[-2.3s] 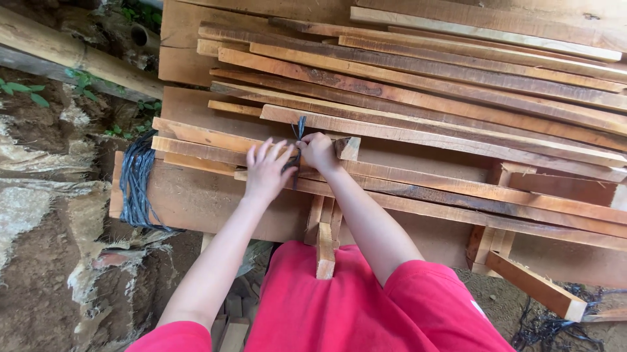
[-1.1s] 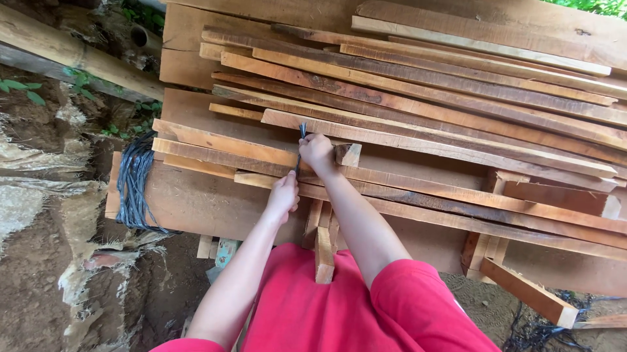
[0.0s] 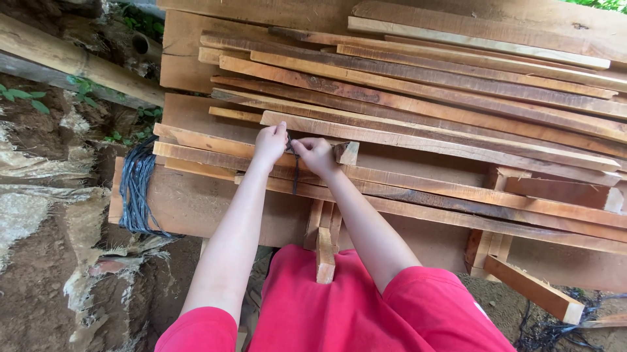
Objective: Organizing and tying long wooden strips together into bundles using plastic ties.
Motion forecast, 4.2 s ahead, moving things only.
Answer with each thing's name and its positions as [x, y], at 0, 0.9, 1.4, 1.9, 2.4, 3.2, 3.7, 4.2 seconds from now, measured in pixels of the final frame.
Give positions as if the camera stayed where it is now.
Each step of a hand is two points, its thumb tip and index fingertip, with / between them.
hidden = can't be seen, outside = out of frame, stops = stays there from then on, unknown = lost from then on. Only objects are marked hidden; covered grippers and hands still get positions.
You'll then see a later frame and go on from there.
left hand: [284, 122]/[287, 139] [291, 154]/[291, 154] [293, 166]/[297, 172] [299, 173]/[299, 176] [286, 139]/[288, 146] [292, 150]/[291, 148] stops

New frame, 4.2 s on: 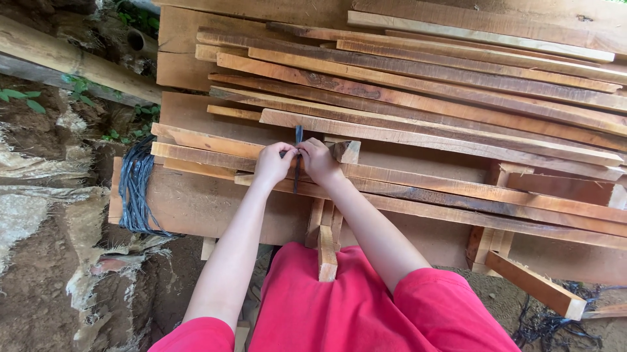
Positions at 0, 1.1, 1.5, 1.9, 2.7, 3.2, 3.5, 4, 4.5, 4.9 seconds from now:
short black plastic tie: [298, 152] [293, 152] [298, 162] [305, 173] [295, 167] stops
long black plastic tie: hidden hidden hidden hidden hidden hidden hidden hidden [210, 208] [277, 223]
left hand: [295, 150]/[293, 150] [295, 137]/[288, 145] [293, 128]/[286, 133] [299, 172]/[294, 155] [255, 202]/[257, 194] [143, 226]/[142, 223] [134, 217]/[124, 216] [138, 219]/[137, 219] [229, 246]/[230, 239] [245, 210]/[245, 198]
right hand: [299, 149]/[297, 146] [303, 162]/[307, 161] [308, 174]/[310, 172] [303, 183]/[308, 157] [301, 171]/[305, 149] [221, 194]/[236, 175] [182, 238]/[192, 221] [166, 223]/[180, 209] [187, 191]/[190, 188] [240, 183]/[242, 180]

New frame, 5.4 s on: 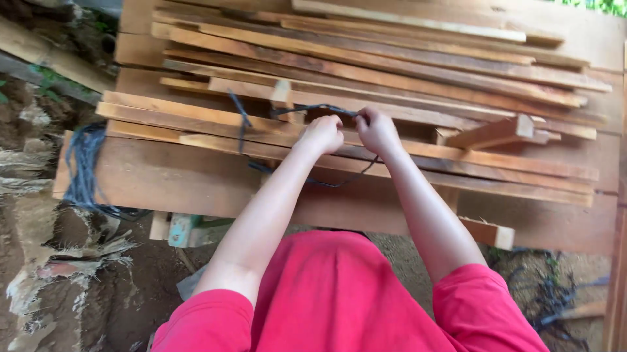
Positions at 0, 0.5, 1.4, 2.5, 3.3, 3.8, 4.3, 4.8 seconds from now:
long black plastic tie: [374, 147] [400, 155] [401, 152] [408, 152] [388, 178] [379, 183] stops
left hand: [339, 134]/[339, 125] [370, 157]/[341, 111] [369, 163]/[344, 109] [370, 166]/[345, 112] [369, 164]/[344, 111] [370, 154]/[338, 113] [387, 123]/[370, 130] [387, 139]/[372, 143]
right hand: [356, 119]/[358, 118] [404, 125]/[405, 124] [406, 123]/[407, 122] [413, 124]/[413, 122] [378, 167]/[374, 170] [380, 177]/[374, 183] [390, 168]/[381, 165] [395, 159]/[383, 158]

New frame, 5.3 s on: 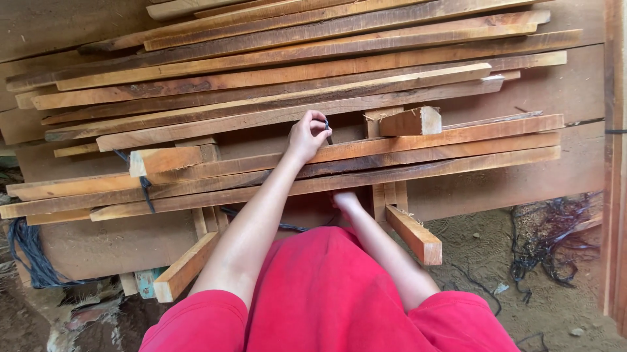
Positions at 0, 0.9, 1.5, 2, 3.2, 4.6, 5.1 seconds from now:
long black plastic tie: [329, 143] [320, 147] [328, 168] [330, 169] [325, 155] [322, 146] [322, 141]
left hand: [330, 131]/[323, 119] [316, 137]/[273, 113] [312, 128]/[268, 111] [319, 140]/[299, 113] [318, 135]/[324, 139] [319, 140]/[323, 146] [316, 134]/[320, 135]
right hand: [333, 191]/[328, 192] [326, 186]/[328, 196] [320, 148]/[322, 163] [326, 142]/[328, 161] [345, 141]/[333, 135] [333, 135]/[329, 134] [325, 145]/[325, 141]

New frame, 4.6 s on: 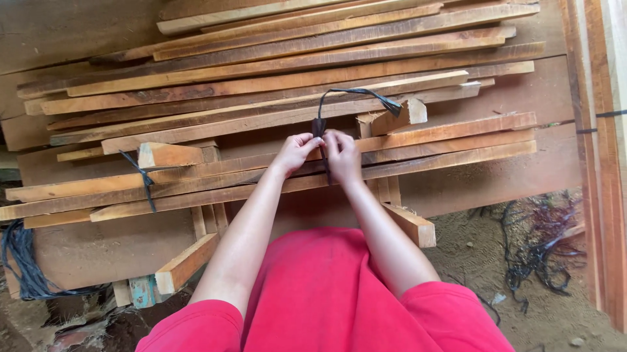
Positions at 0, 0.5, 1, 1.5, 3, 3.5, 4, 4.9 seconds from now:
left hand: [320, 139]/[324, 145] [317, 133]/[321, 135] [309, 125]/[309, 124] [322, 132]/[321, 141] stops
right hand: [334, 133]/[330, 133] [326, 143]/[326, 139] [321, 140]/[323, 144] [328, 134]/[328, 142] [327, 152]/[327, 138] [327, 146]/[328, 142] [322, 150]/[326, 145] [322, 151]/[326, 140]

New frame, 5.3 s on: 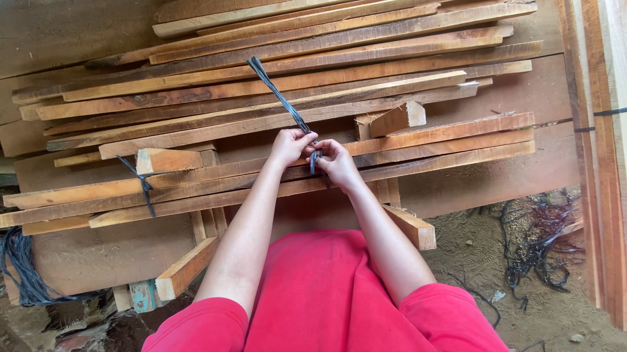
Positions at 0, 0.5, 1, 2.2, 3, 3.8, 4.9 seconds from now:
right hand: [313, 157]/[314, 148] [319, 148]/[318, 141] [318, 169]/[316, 164] [323, 162]/[320, 162] [322, 160]/[320, 166] [314, 158]/[325, 164] [316, 160]/[322, 168]

